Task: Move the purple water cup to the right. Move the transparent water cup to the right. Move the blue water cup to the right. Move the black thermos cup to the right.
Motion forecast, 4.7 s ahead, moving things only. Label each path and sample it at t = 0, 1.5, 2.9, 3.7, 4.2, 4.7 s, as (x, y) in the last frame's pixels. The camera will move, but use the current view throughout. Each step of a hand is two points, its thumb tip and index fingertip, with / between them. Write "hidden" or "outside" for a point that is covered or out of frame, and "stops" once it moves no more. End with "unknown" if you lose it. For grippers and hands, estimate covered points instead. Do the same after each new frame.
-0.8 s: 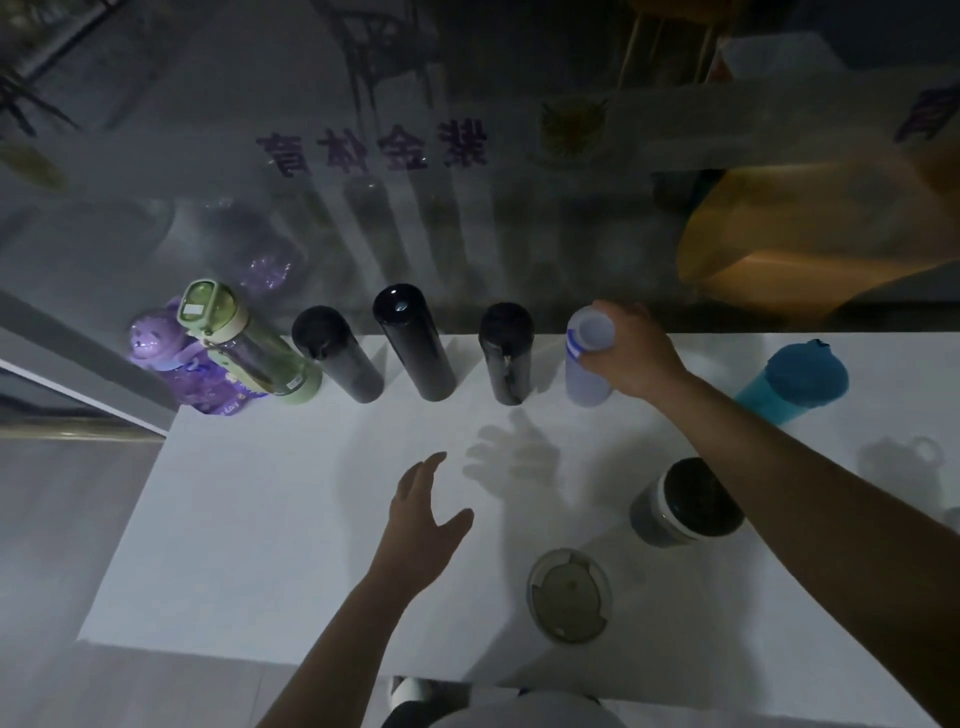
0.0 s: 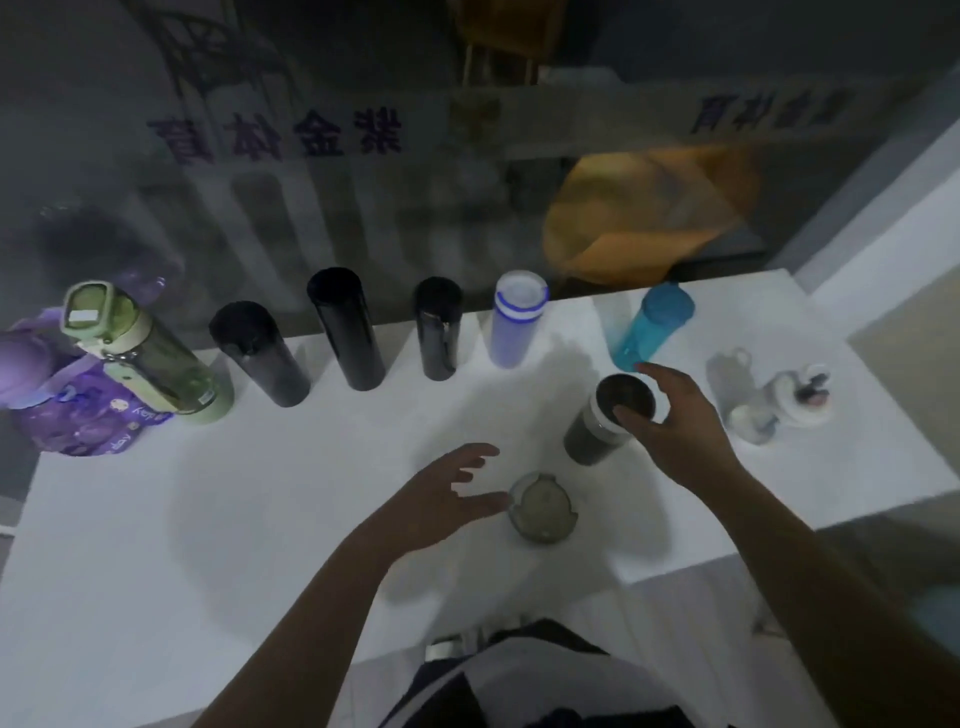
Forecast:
transparent cup with beige lid: (542, 507) (605, 351) (596, 314) stops
blue water cup: (653, 327) (653, 327) (660, 324) (662, 305) stops
black thermos cup with white band: (607, 419) (725, 359) (723, 352) (724, 352) (727, 351) (737, 290)
left hand: (511, 499)/(503, 454) (626, 375)/(608, 320) (692, 321)/(695, 286) (692, 303)/(688, 263) (716, 323)/(689, 273) (663, 478)/(628, 429)
right hand: (618, 406)/(638, 369) (747, 364)/(737, 314) (733, 352)/(738, 307) (737, 354)/(739, 303) (742, 354)/(740, 304) (757, 295)/(744, 252)

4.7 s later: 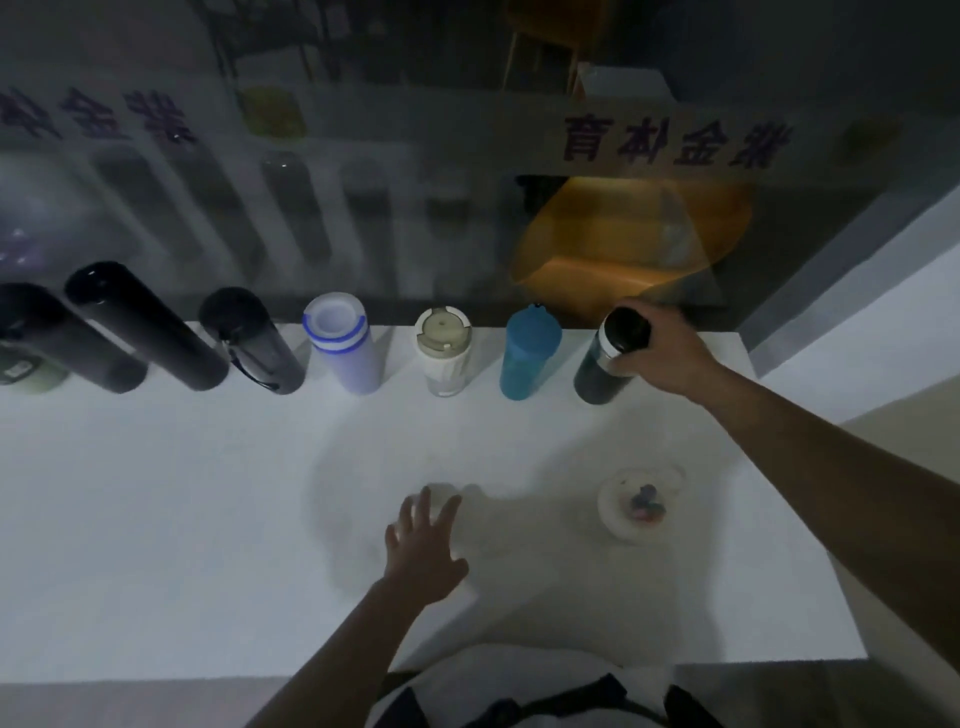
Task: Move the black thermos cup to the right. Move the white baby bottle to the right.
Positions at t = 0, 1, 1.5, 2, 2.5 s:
white baby bottle: (636, 503) (636, 503) (637, 498) (697, 377) (685, 370)
left hand: (468, 558)/(454, 491) (512, 586)/(489, 515) (533, 591)/(509, 520) stops
right hand: (608, 369)/(612, 313) (654, 421)/(655, 367) (667, 544)/(643, 472) (697, 390)/(716, 356) (681, 381)/(708, 340)

